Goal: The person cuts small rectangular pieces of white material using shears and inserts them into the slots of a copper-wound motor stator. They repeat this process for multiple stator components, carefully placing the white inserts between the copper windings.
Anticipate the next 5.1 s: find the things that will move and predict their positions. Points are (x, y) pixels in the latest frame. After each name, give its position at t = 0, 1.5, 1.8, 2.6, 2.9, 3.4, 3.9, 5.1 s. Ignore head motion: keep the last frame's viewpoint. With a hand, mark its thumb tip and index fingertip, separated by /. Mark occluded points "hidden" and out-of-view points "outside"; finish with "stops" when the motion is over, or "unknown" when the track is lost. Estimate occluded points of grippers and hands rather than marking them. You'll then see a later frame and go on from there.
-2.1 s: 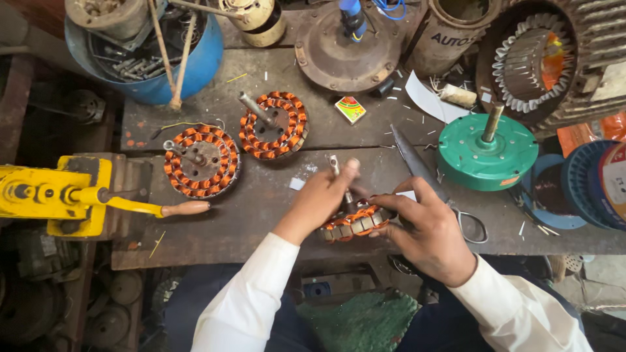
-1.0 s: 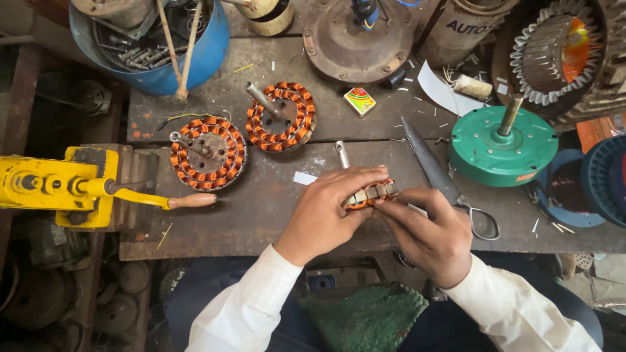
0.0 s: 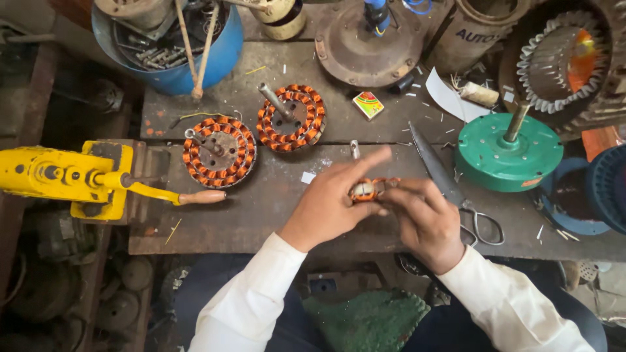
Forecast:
large metal shears: (450, 189) (450, 189) (450, 189) (444, 186) (450, 176) (437, 225) (413, 223) (406, 225)
white insulation paper strip: hidden hidden hidden (389, 135) (386, 101) (399, 119) (415, 156) (409, 183)
left hand: (384, 215)/(387, 151) (382, 185)/(377, 159) (402, 215)/(404, 202) (363, 149)/(350, 134) (358, 119)/(352, 99) (366, 139)/(366, 120) (387, 165)/(386, 143) (381, 173)/(371, 169)
right hand: (394, 203)/(386, 193) (419, 188)/(420, 147) (411, 216)/(437, 159) (459, 232)/(477, 189) (459, 229)/(476, 182) (447, 306)/(414, 233) (394, 291)/(393, 235) (393, 291)/(389, 240)

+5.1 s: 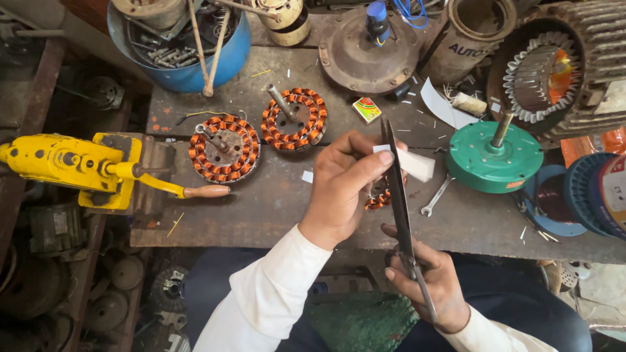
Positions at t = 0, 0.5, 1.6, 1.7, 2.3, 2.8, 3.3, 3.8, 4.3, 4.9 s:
large metal shears: (402, 215) (423, 213) (406, 214) (404, 215) (402, 215) (401, 214) (403, 214) (398, 215) (397, 214) (439, 179)
white insulation paper strip: (409, 162) (331, 142) hidden hidden hidden hidden hidden hidden hidden hidden
small white paper insert: hidden (312, 125) (382, 157) (381, 156) (378, 158) (377, 159) (375, 153) (373, 154) (371, 154) (354, 148)
left hand: (383, 158)/(374, 155) (314, 133)/(308, 128) (376, 162)/(377, 145) (375, 163)/(374, 144) (374, 163)/(372, 149) (372, 164)/(371, 150) (372, 162)/(365, 131) (366, 159)/(366, 146) (366, 159)/(364, 146) (353, 150)/(354, 136)
right hand: (389, 276)/(386, 230) (402, 272)/(409, 220) (394, 279)/(386, 228) (393, 280)/(386, 228) (391, 278)/(386, 227) (393, 275)/(386, 228) (392, 278)/(387, 227) (389, 280)/(383, 227) (389, 279)/(382, 230) (435, 221)/(454, 189)

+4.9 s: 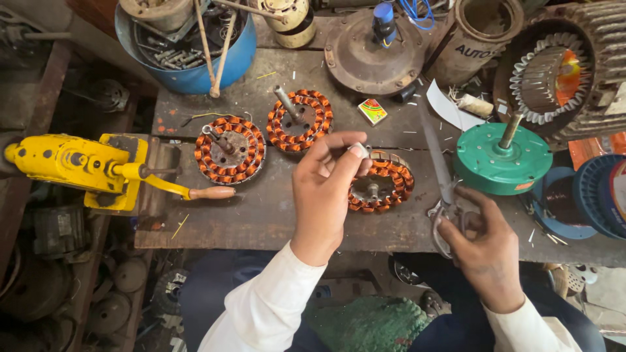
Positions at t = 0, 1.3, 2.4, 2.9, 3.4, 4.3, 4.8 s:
large metal shears: (442, 181) (422, 171) stops
small white paper insert: (359, 150) (423, 188) (414, 207) (422, 207) (402, 213) (404, 215) (409, 197)
left hand: (358, 152)/(359, 138) (413, 191)/(415, 181) (410, 203)/(408, 201) (403, 200)/(399, 182) (397, 218)/(396, 205) (395, 210)/(397, 203) (390, 180)/(389, 161)
right hand: (439, 223)/(457, 191) (427, 199)/(434, 188) (421, 215)/(429, 209) (425, 214)/(433, 206) (408, 223)/(413, 213) (398, 224)/(408, 210) (438, 193)/(434, 179)

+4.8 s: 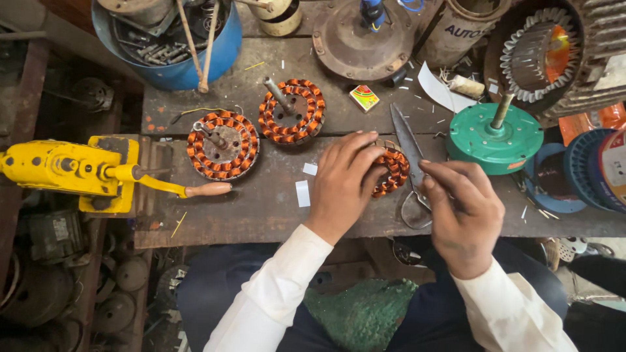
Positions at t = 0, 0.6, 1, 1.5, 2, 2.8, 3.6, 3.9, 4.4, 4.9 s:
small white paper insert: (403, 186) (408, 163) (394, 174) (392, 177) (390, 181) (391, 181) (391, 177) stops
left hand: (383, 169)/(380, 150) (374, 168)/(382, 150) (371, 186)/(385, 172) (370, 188)/(382, 177) (371, 189)/(381, 178) (374, 189)/(381, 180) (376, 188)/(383, 181) (375, 191)/(385, 181) (383, 193)/(385, 186) (375, 190)/(366, 193)
right hand: (431, 181)/(427, 166) (411, 166)/(419, 158) (401, 187)/(403, 176) (397, 187)/(400, 179) (395, 191)/(398, 185) (395, 191)/(398, 187) (395, 192)/(400, 177) (396, 192)/(398, 178) (398, 190)/(398, 178) (403, 188)/(397, 176)

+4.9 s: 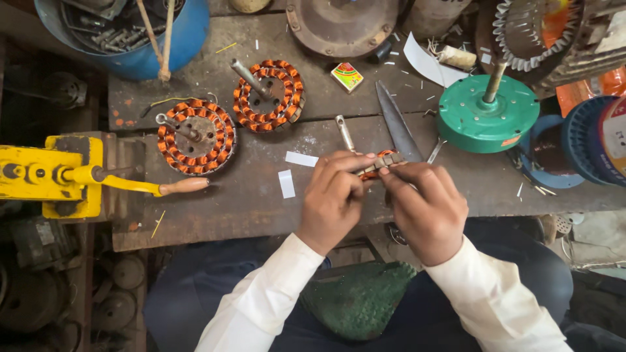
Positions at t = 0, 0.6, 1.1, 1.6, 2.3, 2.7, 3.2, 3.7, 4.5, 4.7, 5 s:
copper-wound stator with shaft: (372, 166) (362, 167) (362, 166) (363, 176) (360, 191) (362, 192) (363, 190) (358, 201) stops
small white paper insert: (379, 166) (369, 171) (373, 170) (373, 181) hidden hidden hidden hidden hidden hidden hidden
left hand: (363, 184)/(352, 190) (369, 178)/(341, 173) (369, 175)/(337, 186) (369, 185)/(346, 183) (371, 208)/(362, 151) (372, 209)/(366, 159) (373, 209)/(367, 165) (362, 241)/(359, 205) (361, 239)/(351, 206) stops
right hand: (393, 182)/(386, 170) (379, 178)/(386, 160) (380, 176)/(389, 162) (376, 187)/(390, 173) (372, 203)/(395, 187) (372, 199)/(390, 189) (373, 207)/(398, 180) (359, 247)/(375, 192) (358, 245)/(364, 199) (357, 245)/(363, 199) (356, 240)/(363, 196)

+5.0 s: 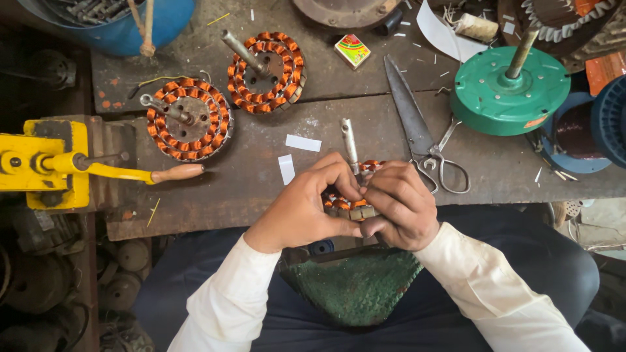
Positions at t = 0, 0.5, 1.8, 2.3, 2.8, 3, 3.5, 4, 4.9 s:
copper-wound stator with shaft: (356, 196) (362, 196) (366, 170) (365, 169) (366, 157) (370, 156) (368, 157) (367, 157) (368, 162)
left hand: (363, 233)/(347, 200) (369, 228)/(356, 195) (367, 186)/(367, 148) (370, 181)/(351, 145) (365, 175)/(357, 165) (368, 174)/(362, 160) (363, 173)/(355, 165) (349, 181)/(353, 183) (362, 177)/(357, 164)
right hand: (356, 237)/(364, 190) (360, 229)/(368, 187) (384, 179)/(385, 179) (383, 178)/(387, 175) (384, 180)/(384, 171) (382, 180)/(384, 171) (382, 184)/(380, 174) (382, 183)/(381, 169) (381, 185)/(381, 174)

